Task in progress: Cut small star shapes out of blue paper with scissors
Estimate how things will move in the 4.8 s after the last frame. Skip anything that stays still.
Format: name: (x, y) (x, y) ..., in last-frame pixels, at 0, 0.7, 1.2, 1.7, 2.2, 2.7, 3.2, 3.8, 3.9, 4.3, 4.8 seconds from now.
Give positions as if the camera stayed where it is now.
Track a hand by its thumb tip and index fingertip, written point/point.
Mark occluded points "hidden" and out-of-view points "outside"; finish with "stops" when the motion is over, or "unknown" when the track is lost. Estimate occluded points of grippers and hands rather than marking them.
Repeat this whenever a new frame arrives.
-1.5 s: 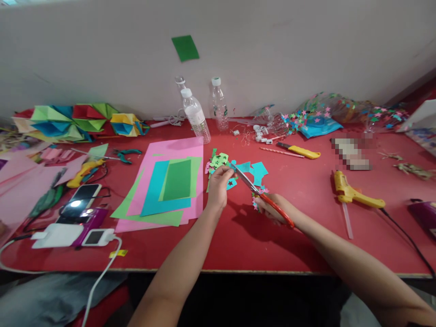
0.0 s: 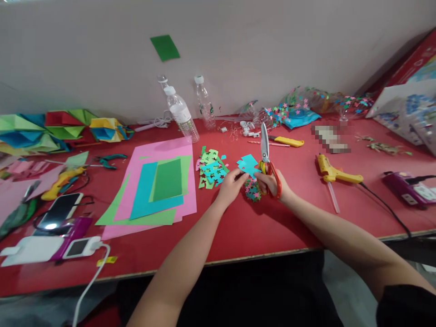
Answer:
red-handled scissors: (266, 163) (260, 166) (262, 178) (263, 184) stops
blue paper piece: (247, 167) (243, 164) (221, 159) (227, 162) (228, 162) (228, 161) (227, 161) (227, 162) (227, 163) stops
left hand: (249, 174)/(247, 180) (246, 173)/(243, 179) (225, 162)/(223, 168) (230, 165)/(231, 173) (231, 165)/(232, 172) (231, 165)/(232, 171) (231, 165)/(231, 172) (231, 165)/(230, 172) (231, 166)/(231, 173) (234, 167)/(237, 177) (237, 166)/(239, 178)
right hand: (251, 175)/(262, 184) (249, 175)/(260, 184) (255, 190)/(272, 189) (258, 197)/(273, 197) (258, 194)/(267, 201) (256, 193)/(268, 201) (257, 193)/(268, 201) (256, 191)/(265, 202) stops

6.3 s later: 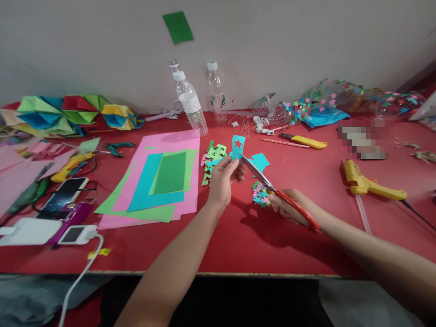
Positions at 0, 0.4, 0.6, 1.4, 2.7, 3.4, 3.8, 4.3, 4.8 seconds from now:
blue paper piece: (238, 148) (236, 150) (237, 151) (238, 151) (236, 154) (236, 153) (239, 150) (240, 153) (240, 157)
left hand: (239, 160)/(242, 166) (239, 161)/(240, 167) (237, 162)/(238, 170) (235, 162)/(234, 171) (242, 164)/(239, 174) (241, 164)/(237, 173) (233, 157)/(233, 163) (233, 158)/(235, 164) (234, 161)/(233, 168)

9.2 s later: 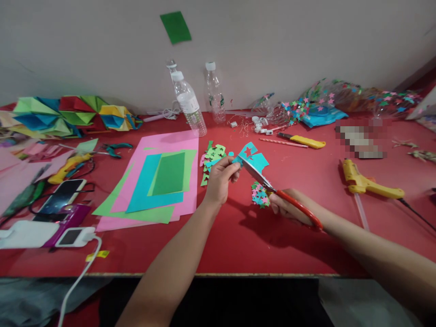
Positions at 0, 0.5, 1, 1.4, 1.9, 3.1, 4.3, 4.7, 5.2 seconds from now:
blue paper piece: (245, 153) (245, 153) (232, 159) (232, 156) (234, 157) (234, 156) (236, 158) stops
left hand: (239, 164)/(238, 170) (238, 164)/(237, 170) (231, 158)/(229, 164) (233, 158)/(233, 164) (235, 160)/(234, 168) (233, 160)/(233, 166) (236, 161)/(234, 167) (237, 161)/(236, 167) (240, 162)/(237, 168)

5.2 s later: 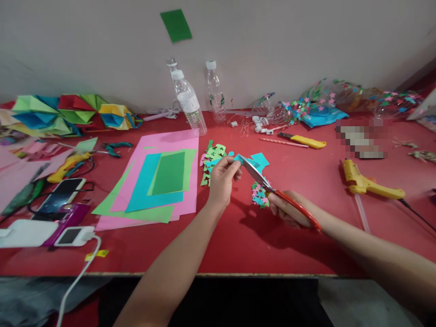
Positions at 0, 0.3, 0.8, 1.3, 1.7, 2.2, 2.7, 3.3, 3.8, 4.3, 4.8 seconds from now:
left hand: (240, 162)/(237, 168) (239, 162)/(237, 167) (234, 160)/(233, 164) (235, 159)/(236, 162) (232, 158)/(233, 164) (234, 160)/(235, 164) (234, 160)/(236, 164) stops

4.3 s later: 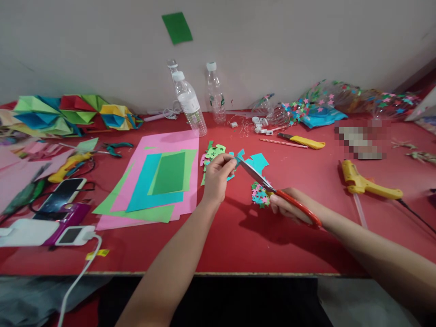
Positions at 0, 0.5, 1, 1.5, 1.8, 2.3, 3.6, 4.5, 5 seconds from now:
red-handled scissors: (274, 190) (273, 190) (271, 191) (272, 190) (272, 190) (280, 178) (288, 168) (284, 172) (296, 162)
blue paper piece: (239, 156) (239, 159) (239, 164) (240, 166) (240, 166) (236, 162) hidden hidden hidden
blue paper piece: hidden hidden hidden hidden hidden (257, 169) (257, 169) (259, 167) (272, 178)
left hand: (235, 160)/(235, 164) (237, 161)/(237, 164) (238, 163)/(236, 166) (240, 163)/(238, 167) (239, 163)/(238, 167) (238, 162)/(236, 166) (257, 178)/(264, 169) (258, 178)/(264, 179) (266, 184)/(268, 173)
right hand: (266, 197)/(277, 212) (268, 196)/(275, 214) (264, 198)/(274, 215) (263, 197)/(275, 213) (262, 198)/(277, 213) (272, 181)/(274, 199) (278, 170)/(280, 186) (270, 176)/(279, 190) (280, 175)/(293, 190)

